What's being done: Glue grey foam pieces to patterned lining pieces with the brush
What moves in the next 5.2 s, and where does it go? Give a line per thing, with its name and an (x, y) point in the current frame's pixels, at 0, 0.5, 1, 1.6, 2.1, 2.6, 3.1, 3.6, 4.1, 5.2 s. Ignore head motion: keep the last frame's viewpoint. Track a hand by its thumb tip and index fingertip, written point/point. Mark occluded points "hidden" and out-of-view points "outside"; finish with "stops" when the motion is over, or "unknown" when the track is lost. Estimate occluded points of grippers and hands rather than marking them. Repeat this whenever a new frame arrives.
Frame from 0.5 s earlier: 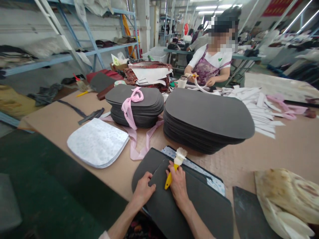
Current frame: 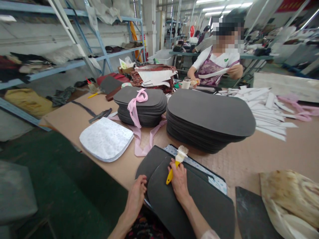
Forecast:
yellow-handled glue brush: (176, 165) (175, 164) (176, 164) (198, 179) (229, 202) (207, 197) (209, 199) (209, 199) (209, 198) (227, 212)
grey foam piece: (188, 202) (188, 199) (185, 197) (176, 192) (176, 191) (174, 190) (176, 192) (177, 191) (176, 192) (170, 186)
left hand: (144, 182)/(149, 178) (157, 189)/(159, 174) (158, 177)/(164, 168) (170, 169)/(174, 158) (169, 168)/(176, 160) (160, 165)/(161, 156) (166, 158)/(166, 157) (168, 156)/(168, 158) (168, 155)/(166, 156) (155, 156)/(151, 154)
right hand: (169, 167)/(169, 165) (171, 167)/(169, 166) (173, 168)/(168, 163) (192, 180)/(190, 174) (212, 197)/(215, 191) (196, 196)/(198, 189) (197, 196)/(198, 190) (196, 196)/(198, 190) (197, 195)/(197, 188) (208, 207)/(214, 202)

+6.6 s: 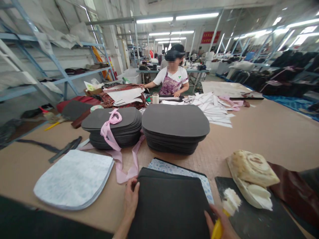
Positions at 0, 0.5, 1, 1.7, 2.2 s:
yellow-handled glue brush: (224, 216) (232, 194) (245, 161) (213, 109) (226, 195)
grey foam piece: (170, 209) (170, 193) (164, 162) (173, 116) (174, 116)
stack of foam and lining pieces: (177, 170) (177, 170) (177, 170) (177, 170) (171, 193)
left hand: (140, 182)/(138, 182) (139, 181)/(137, 182) (113, 137)/(109, 131) (135, 158)/(135, 153) (142, 188)/(137, 177)

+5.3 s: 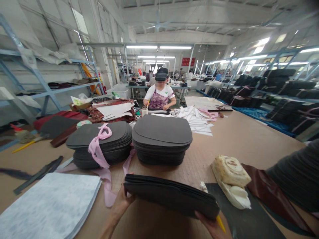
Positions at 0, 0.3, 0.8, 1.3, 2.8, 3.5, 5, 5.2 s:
yellow-handled glue brush: (213, 208) (222, 218) (212, 204) (170, 182) (176, 176) (201, 179) (223, 233) (219, 234)
stack of foam and lining pieces: (170, 197) (172, 196) (163, 214) (161, 213) (171, 220) (166, 216) (168, 214) (168, 214)
left hand: (135, 192)/(133, 177) (134, 186)/(130, 172) (135, 208)/(130, 187) (144, 225)/(148, 202) (142, 221)/(147, 201) (142, 219)/(147, 201) (139, 221)/(145, 201) (140, 221)/(145, 202)
right hand: (198, 210)/(202, 197) (202, 207)/(205, 196) (198, 203)/(200, 199) (165, 180)/(163, 180) (172, 175)/(170, 177) (195, 179)/(198, 183) (218, 235)/(213, 233) (207, 233)/(202, 230)

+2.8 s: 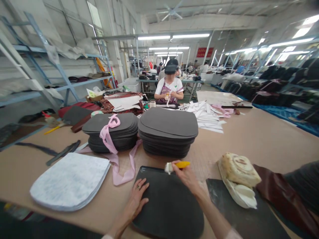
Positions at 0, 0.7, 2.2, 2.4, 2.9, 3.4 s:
yellow-handled glue brush: (177, 166) (203, 172) (219, 222) (214, 222) (178, 200) (142, 182)
stack of foam and lining pieces: (168, 202) (158, 195) (165, 194) (165, 194) (151, 191) (168, 207)
left hand: (143, 200)/(149, 185) (144, 199)/(149, 185) (141, 200)/(147, 185) (141, 200)/(147, 185) (141, 204)/(147, 189) (100, 181)/(98, 180)
right hand: (173, 164)/(171, 166) (196, 171)/(199, 175) (213, 223)/(208, 221) (201, 219)/(198, 216) (170, 201)/(167, 200) (135, 189)/(131, 187)

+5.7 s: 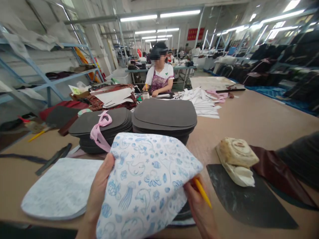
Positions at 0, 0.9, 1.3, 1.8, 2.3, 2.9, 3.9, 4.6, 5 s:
yellow-handled glue brush: (201, 190) (212, 189) (218, 193) (217, 194) (217, 192) (214, 194) (211, 195) (215, 209) (215, 195)
blue-patterned white lining piece: (145, 183) (169, 183) (171, 189) (170, 187) (170, 183) (170, 190) (171, 190) (170, 203) (167, 197)
right hand: (185, 182)/(189, 183) (201, 192)/(204, 190) (206, 195)/(210, 194) (204, 197)/(208, 195) (205, 193)/(210, 191) (205, 200)/(207, 197) (203, 201)/(205, 199) (203, 209)/(208, 212) (202, 196)/(206, 197)

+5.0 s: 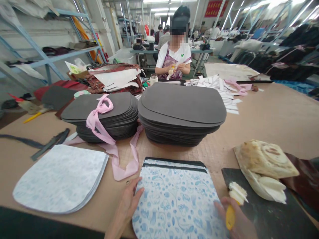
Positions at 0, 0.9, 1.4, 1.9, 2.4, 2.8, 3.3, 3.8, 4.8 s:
yellow-handled glue brush: (233, 206) (228, 191) (226, 188) (224, 185) (230, 188) (213, 189) (213, 188) (211, 187) (205, 181)
blue-patterned white lining piece: (177, 206) (174, 197) (174, 198) (175, 194) (176, 197) (173, 197) (174, 196) (174, 199) (173, 200)
left hand: (141, 187)/(141, 179) (142, 173)/(140, 168) (143, 172)/(140, 166) (145, 170)/(139, 164) (146, 170)/(141, 164) (143, 172)/(140, 165) (143, 176)/(148, 165) (154, 194)/(151, 175) (165, 178)/(167, 166)
right hand: (216, 205)/(220, 205) (211, 188)/(218, 189) (210, 184)/(216, 187) (212, 182)/(214, 183) (211, 185)/(216, 187) (195, 192)/(201, 187) (195, 191)/(201, 188) (195, 189)/(199, 185) (198, 179)/(197, 170)

